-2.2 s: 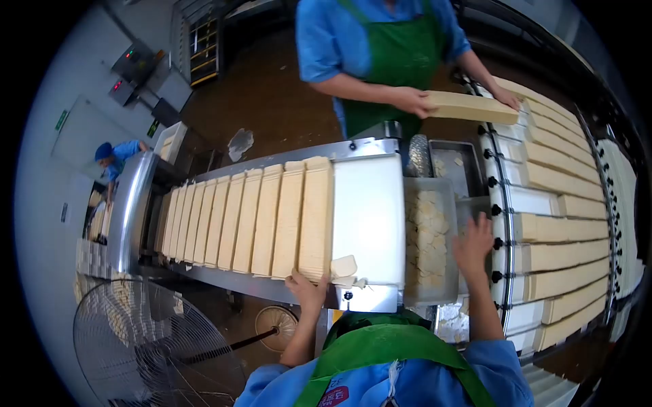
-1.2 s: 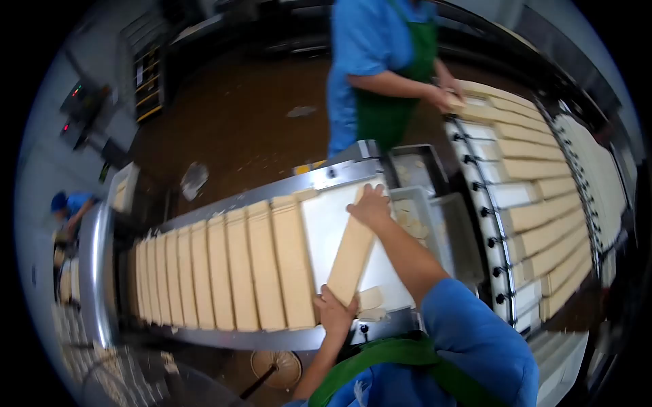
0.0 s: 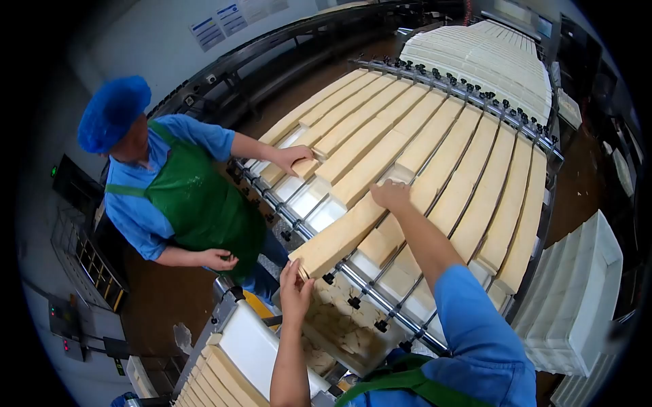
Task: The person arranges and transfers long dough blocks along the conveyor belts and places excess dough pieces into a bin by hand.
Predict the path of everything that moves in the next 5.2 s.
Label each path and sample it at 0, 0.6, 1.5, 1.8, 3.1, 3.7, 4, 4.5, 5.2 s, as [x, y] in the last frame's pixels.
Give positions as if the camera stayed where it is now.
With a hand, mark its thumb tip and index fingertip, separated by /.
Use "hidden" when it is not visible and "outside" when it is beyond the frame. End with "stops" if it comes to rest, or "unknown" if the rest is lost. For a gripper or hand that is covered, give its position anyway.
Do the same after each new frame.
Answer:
long dough block: [338, 236] [360, 217] [379, 207] stops
long dough block: [217, 385] [217, 385] [217, 385] [217, 385] [255, 371] [380, 359] [438, 347] [459, 322] [479, 312]
left hand: [312, 280]/[298, 259] [327, 258]/[322, 237] [300, 372]/[286, 363] outside outside/[256, 403] [349, 394]/[332, 379] [405, 404]/[401, 382] [430, 378]/[426, 354] [422, 363]/[427, 341]
right hand: [375, 186]/[390, 183] [361, 199]/[381, 181] [326, 273]/[320, 266] [313, 341]/[305, 337] [231, 348]/[232, 326] [427, 304]/[456, 291] [470, 280]/[476, 273] [479, 264]/[488, 254] [440, 353]/[454, 333]

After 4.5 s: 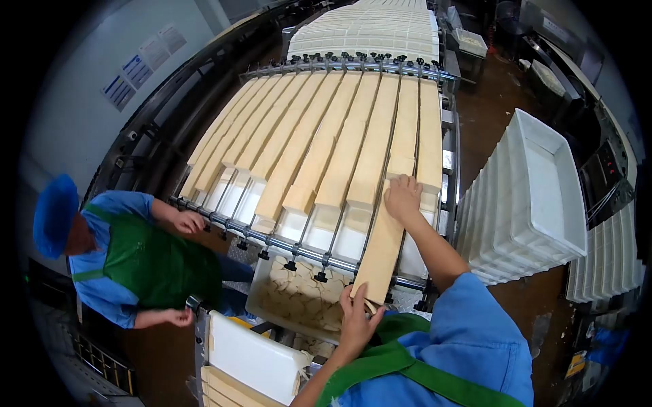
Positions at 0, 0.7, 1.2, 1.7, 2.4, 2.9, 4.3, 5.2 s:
long dough block: [383, 246] [388, 226] [385, 231] [382, 236] [382, 234] [381, 234] [381, 217] [381, 217]
left hand: [383, 309]/[363, 285] [367, 297]/[358, 273] [323, 344]/[311, 333] [329, 348]/[328, 344] [328, 347]/[326, 345] [327, 347]/[325, 345] [289, 402]/outside [284, 391]/[267, 400]
right hand: [389, 193]/[395, 182] [379, 281]/[379, 256] [375, 283]/[383, 253] [376, 278]/[386, 257] [376, 276]/[387, 255] [375, 277]/[380, 260] [299, 314]/[291, 315] [215, 364]/[205, 343]

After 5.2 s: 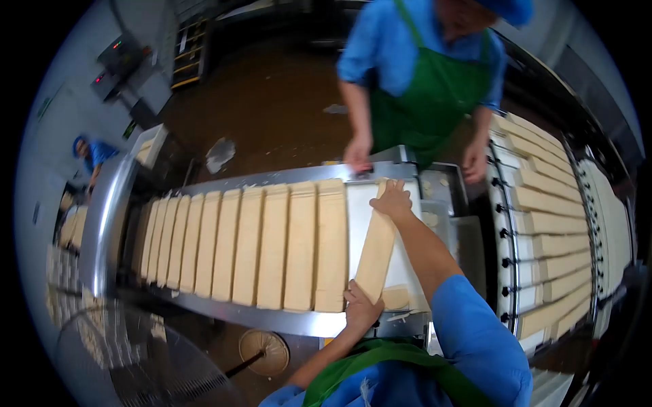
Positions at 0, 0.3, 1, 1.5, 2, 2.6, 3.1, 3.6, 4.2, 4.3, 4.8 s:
long dough block: [377, 246] [419, 248] [530, 351] [535, 347] [543, 341] [558, 336] [553, 336] stops
long dough block: [300, 246] [300, 246] [300, 246] [300, 246] [300, 246] [300, 246] [337, 244] [348, 241] [384, 248] [391, 250] [505, 287]
left hand: [382, 300]/[350, 281] [395, 291]/[376, 268] [498, 371]/[509, 377] [498, 370]/[508, 370] [509, 362]/[515, 359] [482, 319]/[491, 300] [359, 305]/[325, 301] [363, 300]/[332, 288] [375, 302]/[349, 278] [380, 298]/[356, 275] [478, 306]/[487, 277]
right hand: [370, 203]/[388, 183] [432, 215]/[456, 206] [547, 335]/[544, 340] [552, 331]/[551, 332] [551, 330]/[559, 325] [522, 329]/[537, 321] [460, 286]/[472, 263] [349, 213]/[357, 191] [388, 207]/[411, 192] [404, 210]/[427, 198] [540, 278]/[545, 285]

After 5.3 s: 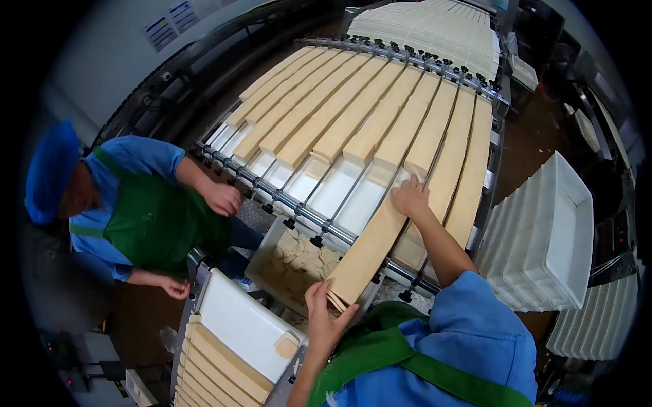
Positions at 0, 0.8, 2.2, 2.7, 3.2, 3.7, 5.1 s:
long dough block: [369, 247] [386, 223] [399, 206] [391, 197] stops
long dough block: [219, 374] [219, 374] [219, 374] [219, 374] [219, 374] [219, 374] [243, 335]
short dough chunk: hidden hidden hidden [377, 257] [406, 263] [412, 236] hidden
left hand: [355, 307]/[329, 282] [374, 282]/[351, 259] [297, 325]/[279, 318] [297, 328]/[289, 323] [296, 329]/[289, 323] [296, 333]/[290, 326] [273, 368]/[251, 373]
right hand: [395, 188]/[406, 186] [405, 178]/[414, 170] [362, 256]/[378, 224] [373, 272]/[388, 244] [404, 268]/[407, 247] [406, 255]/[417, 222] [205, 321]/[199, 299]

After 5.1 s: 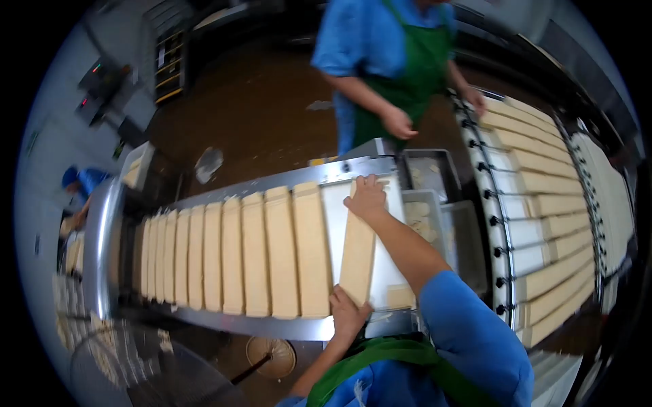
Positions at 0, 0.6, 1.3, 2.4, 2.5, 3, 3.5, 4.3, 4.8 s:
long dough block: [358, 247] [503, 255] [544, 262] [556, 255] stops
long dough block: [282, 252] [282, 252] [282, 252] [282, 252] [282, 252] [322, 252] [323, 251] [327, 251] [418, 246]
flat square dough scrap: hidden hidden hidden [369, 292] [367, 292] [383, 292] stops
left hand: [367, 303]/[335, 286] [435, 287]/[431, 257] [513, 280]/[519, 251] [403, 293]/[398, 282] [368, 301]/[353, 293] [339, 309]/[308, 304] [344, 308]/[315, 302] [355, 302]/[319, 288] [379, 289]/[359, 266]
right hand: [346, 202]/[360, 180] [506, 232]/[522, 233] [546, 249]/[549, 252] [516, 254]/[527, 241] [516, 253]/[528, 242] [516, 252]/[531, 246] [512, 252]/[527, 249] [309, 204]/[320, 183] [426, 212]/[451, 205]

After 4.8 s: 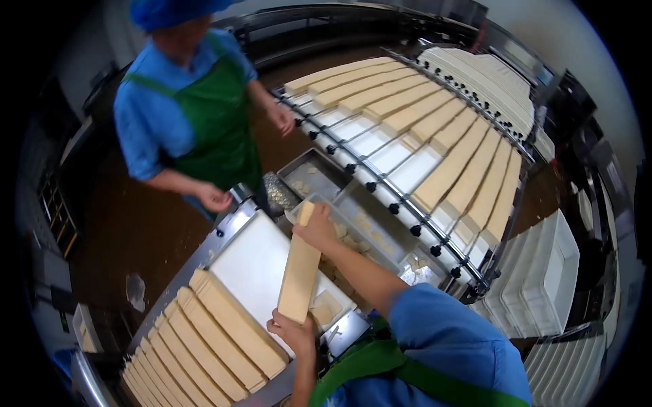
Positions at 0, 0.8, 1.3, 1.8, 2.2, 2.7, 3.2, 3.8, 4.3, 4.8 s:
long dough block: [301, 265] [423, 161] [437, 145] [436, 146] [427, 157] stops
long dough block: [220, 339] [220, 339] [220, 339] [220, 339] [238, 318] [245, 312] [268, 301] [317, 245] [363, 171] [367, 163]
left hand: [306, 314]/[276, 308] [402, 189]/[399, 171] [378, 212]/[367, 195] [324, 306]/[309, 301] [282, 353]/[259, 368] [283, 351]/[257, 363] [290, 347]/[258, 349] [316, 297]/[289, 282] [366, 191]/[353, 160] [369, 175]/[360, 151]
right hand: [297, 227]/[317, 204] [420, 155]/[431, 148] [395, 181]/[389, 176] [395, 178]/[394, 174] [330, 242]/[324, 238] [207, 299]/[199, 277] [232, 271]/[238, 250] [332, 204]/[349, 186] [400, 137]/[409, 140] [411, 134]/[417, 135]

